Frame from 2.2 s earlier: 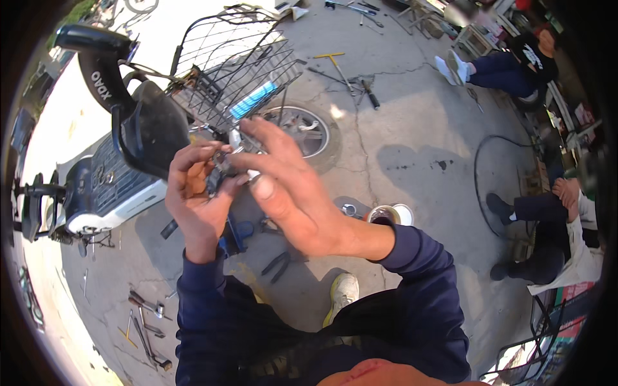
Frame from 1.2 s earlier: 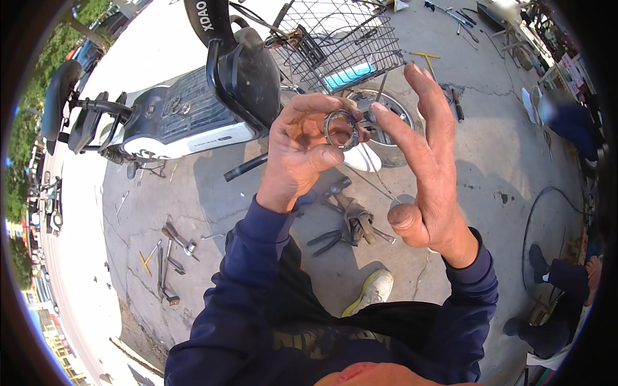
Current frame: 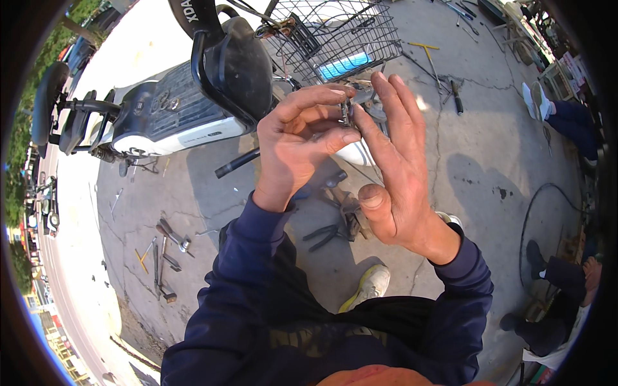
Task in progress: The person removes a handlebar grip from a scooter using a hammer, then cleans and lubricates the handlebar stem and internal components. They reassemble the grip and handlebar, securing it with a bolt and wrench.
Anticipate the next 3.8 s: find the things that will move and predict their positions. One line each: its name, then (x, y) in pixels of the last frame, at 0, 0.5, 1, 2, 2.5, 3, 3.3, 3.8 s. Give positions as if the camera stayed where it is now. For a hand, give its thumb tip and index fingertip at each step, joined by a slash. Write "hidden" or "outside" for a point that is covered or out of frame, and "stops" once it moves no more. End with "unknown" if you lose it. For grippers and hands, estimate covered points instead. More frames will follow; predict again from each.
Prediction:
metal bearing ring: (346, 112) (354, 117) (355, 116) (363, 124) (349, 111) (350, 111) (341, 107) (325, 104)
left hand: (353, 138)/(340, 88) (357, 133)/(353, 94) (355, 132)/(355, 94) (369, 139)/(364, 106) (355, 127)/(351, 93) (355, 126)/(351, 96) (352, 121)/(341, 93) (340, 116)/(330, 93)
right hand: (344, 202)/(362, 109) (355, 179)/(368, 116) (424, 125)/(372, 113) (421, 103)/(361, 118) (402, 179)/(370, 106) (432, 167)/(402, 93) unknown

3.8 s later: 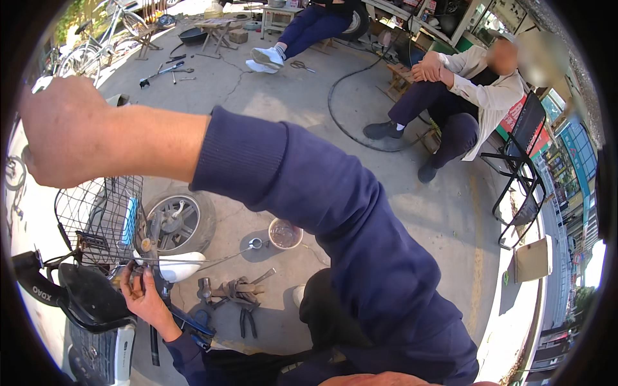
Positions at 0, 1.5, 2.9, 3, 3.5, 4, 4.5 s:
metal bearing ring: (136, 270) (143, 266) (134, 273) (131, 275) (69, 340) hidden hidden
left hand: (148, 267)/(132, 260) (151, 267)/(133, 259) (144, 276)/(125, 263) (141, 278)/(121, 265) unknown
right hand: (51, 152)/(52, 96) (310, 251)/(305, 232) (238, 167)/(204, 166) (222, 152)/(182, 149) (74, 236)/(64, 178) unknown

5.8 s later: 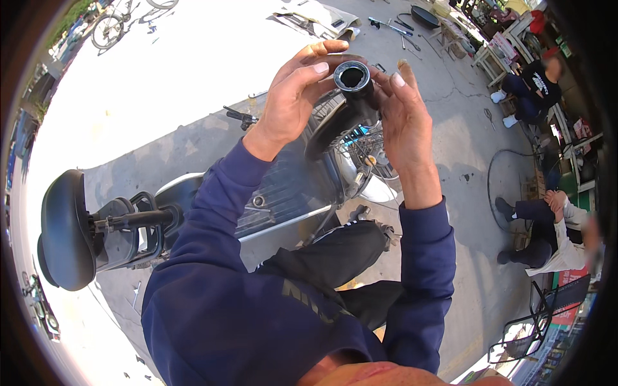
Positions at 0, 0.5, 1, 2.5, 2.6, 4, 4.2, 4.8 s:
metal bearing ring: (351, 76) (362, 83) (361, 83) (361, 78) stops
left hand: (315, 63)/(341, 46) (336, 78)/(359, 55) (338, 73)/(365, 54) (324, 70)/(365, 52) (325, 72)/(365, 50) (387, 114)/(374, 57) (388, 114)/(376, 58) (387, 116)/(378, 62)
right hand: (394, 79)/(398, 69) (368, 73)/(405, 45) (379, 77)/(415, 45) (365, 151)/(350, 101) (370, 138)/(365, 83) (371, 121)/(378, 62) (358, 122)/(372, 61) (386, 127)/(396, 69)

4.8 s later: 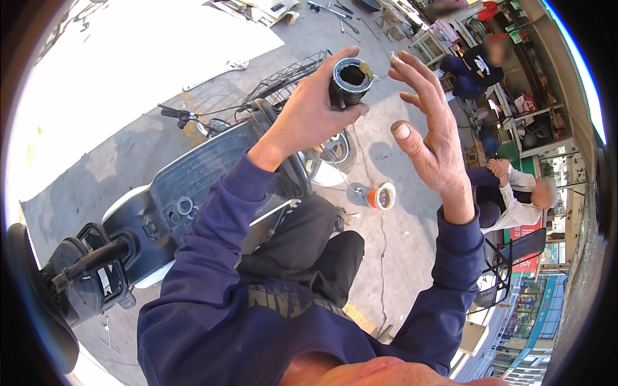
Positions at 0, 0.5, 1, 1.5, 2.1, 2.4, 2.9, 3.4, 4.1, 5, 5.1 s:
left hand: (364, 110)/(354, 53) (362, 109)/(355, 54) (363, 108)/(354, 55) (365, 110)/(356, 57) (365, 107)/(357, 54) (362, 109)/(357, 57) (364, 110)/(358, 62) (361, 109)/(354, 66) (362, 110)/(354, 57) stops
right hand: (386, 130)/(389, 68) (404, 109)/(366, 62) (349, 160)/(363, 86) (411, 99)/(367, 55) (389, 70)/(357, 50) (412, 111)/(366, 75) (465, 111)/(374, 58) (402, 69)/(336, 48) (441, 91)/(333, 68) (417, 143)/(382, 70) (431, 133)/(382, 66)

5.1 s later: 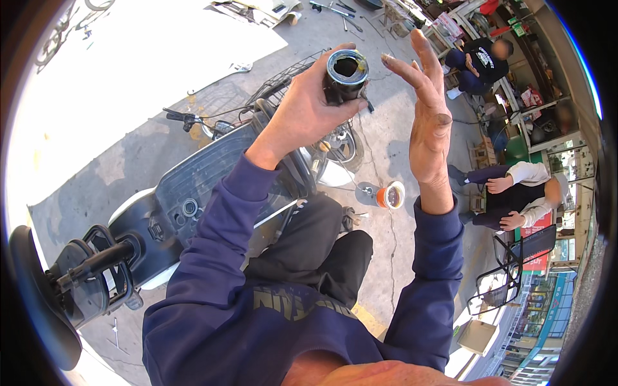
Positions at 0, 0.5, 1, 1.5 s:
right hand: (431, 125)/(379, 58) (424, 106)/(355, 62) (467, 64)/(375, 41) (466, 62)/(401, 63)

